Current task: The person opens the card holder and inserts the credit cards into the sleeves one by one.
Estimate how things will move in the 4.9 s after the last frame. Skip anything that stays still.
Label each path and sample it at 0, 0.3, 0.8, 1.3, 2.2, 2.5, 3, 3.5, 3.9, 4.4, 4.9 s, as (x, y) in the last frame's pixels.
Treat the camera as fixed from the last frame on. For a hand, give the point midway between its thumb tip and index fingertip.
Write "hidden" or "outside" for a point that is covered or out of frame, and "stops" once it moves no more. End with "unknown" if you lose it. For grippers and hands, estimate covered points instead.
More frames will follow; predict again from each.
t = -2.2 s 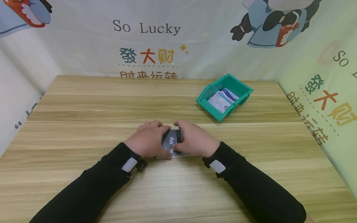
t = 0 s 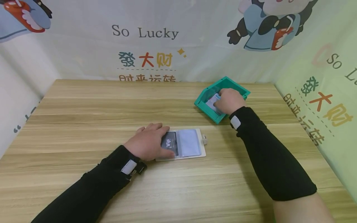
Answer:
pale lavender credit card: (214, 103) (214, 103) (211, 102) (211, 102) (212, 101) (213, 101) (218, 95) (211, 101) (195, 114) (182, 127) (177, 131)
right hand: (210, 101) (212, 105) (211, 105) (212, 105) (212, 98) (212, 99) (214, 93) (209, 96) (194, 107) (180, 118) (183, 123)

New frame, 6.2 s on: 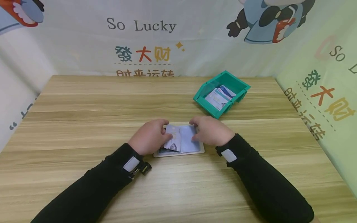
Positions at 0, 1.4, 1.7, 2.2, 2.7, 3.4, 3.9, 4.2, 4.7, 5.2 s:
pale lavender credit card: (173, 138) (185, 138) (186, 138) (187, 137) (188, 137) (186, 137) (183, 135) (178, 133) hidden hidden
left hand: (167, 127) (175, 131) (176, 132) (177, 131) (176, 130) (178, 130) (182, 130) (179, 128) (168, 125) (164, 128)
right hand: (186, 130) (187, 126) (186, 126) (186, 125) (187, 123) (185, 122) (181, 120) (179, 125) (178, 129) (179, 128)

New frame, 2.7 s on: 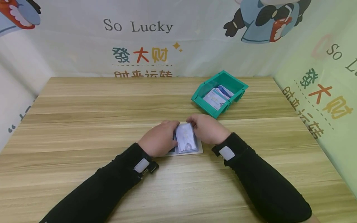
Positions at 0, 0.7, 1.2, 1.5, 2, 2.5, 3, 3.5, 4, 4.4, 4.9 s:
pale lavender credit card: (186, 138) (184, 137) (181, 135) (176, 133) hidden hidden hidden hidden hidden hidden hidden
pale lavender credit card: (214, 100) (214, 100) (214, 100) (214, 100) (214, 100) (214, 100) (214, 100) (214, 100) (207, 99) (211, 97) (217, 92)
left hand: (174, 131) (176, 131) (180, 130) (177, 128) (166, 126) (162, 129) (160, 132) (162, 135) stops
right hand: (186, 124) (183, 122) (179, 121) (177, 125) (177, 129) (177, 129) (208, 95) (210, 102) (210, 101) (213, 96) (215, 88)

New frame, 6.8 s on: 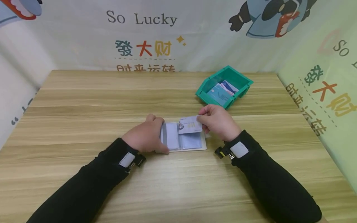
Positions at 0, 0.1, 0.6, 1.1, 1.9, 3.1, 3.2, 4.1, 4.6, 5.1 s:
pale lavender credit card: (190, 125) (190, 126) (189, 125) (184, 127) (176, 135) (171, 136) (171, 136) (173, 132) hidden hidden
left hand: (164, 134) (164, 134) (164, 135) (165, 136) (166, 137) (164, 135) (164, 135) (166, 127) (171, 126) (172, 126)
right hand: (193, 116) (193, 117) (191, 119) (187, 124) (179, 129) (174, 139) (174, 139) (173, 138) (170, 130) (172, 130)

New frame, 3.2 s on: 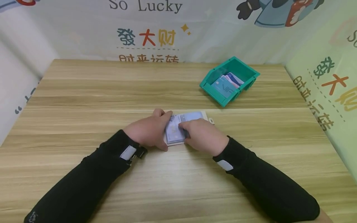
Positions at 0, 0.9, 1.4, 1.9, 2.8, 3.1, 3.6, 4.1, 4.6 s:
white card holder with clear sleeves: (185, 127) (184, 125) (183, 126) (183, 126) (187, 127) (190, 126) (194, 127) (197, 126) (195, 128)
left hand: (167, 128) (170, 119) (175, 119) (175, 119) (178, 119) (180, 120) (188, 121) (193, 125) (191, 123)
right hand: (178, 132) (176, 131) (173, 123) (175, 123) (180, 122) (189, 122) (191, 128) (204, 120) (192, 124)

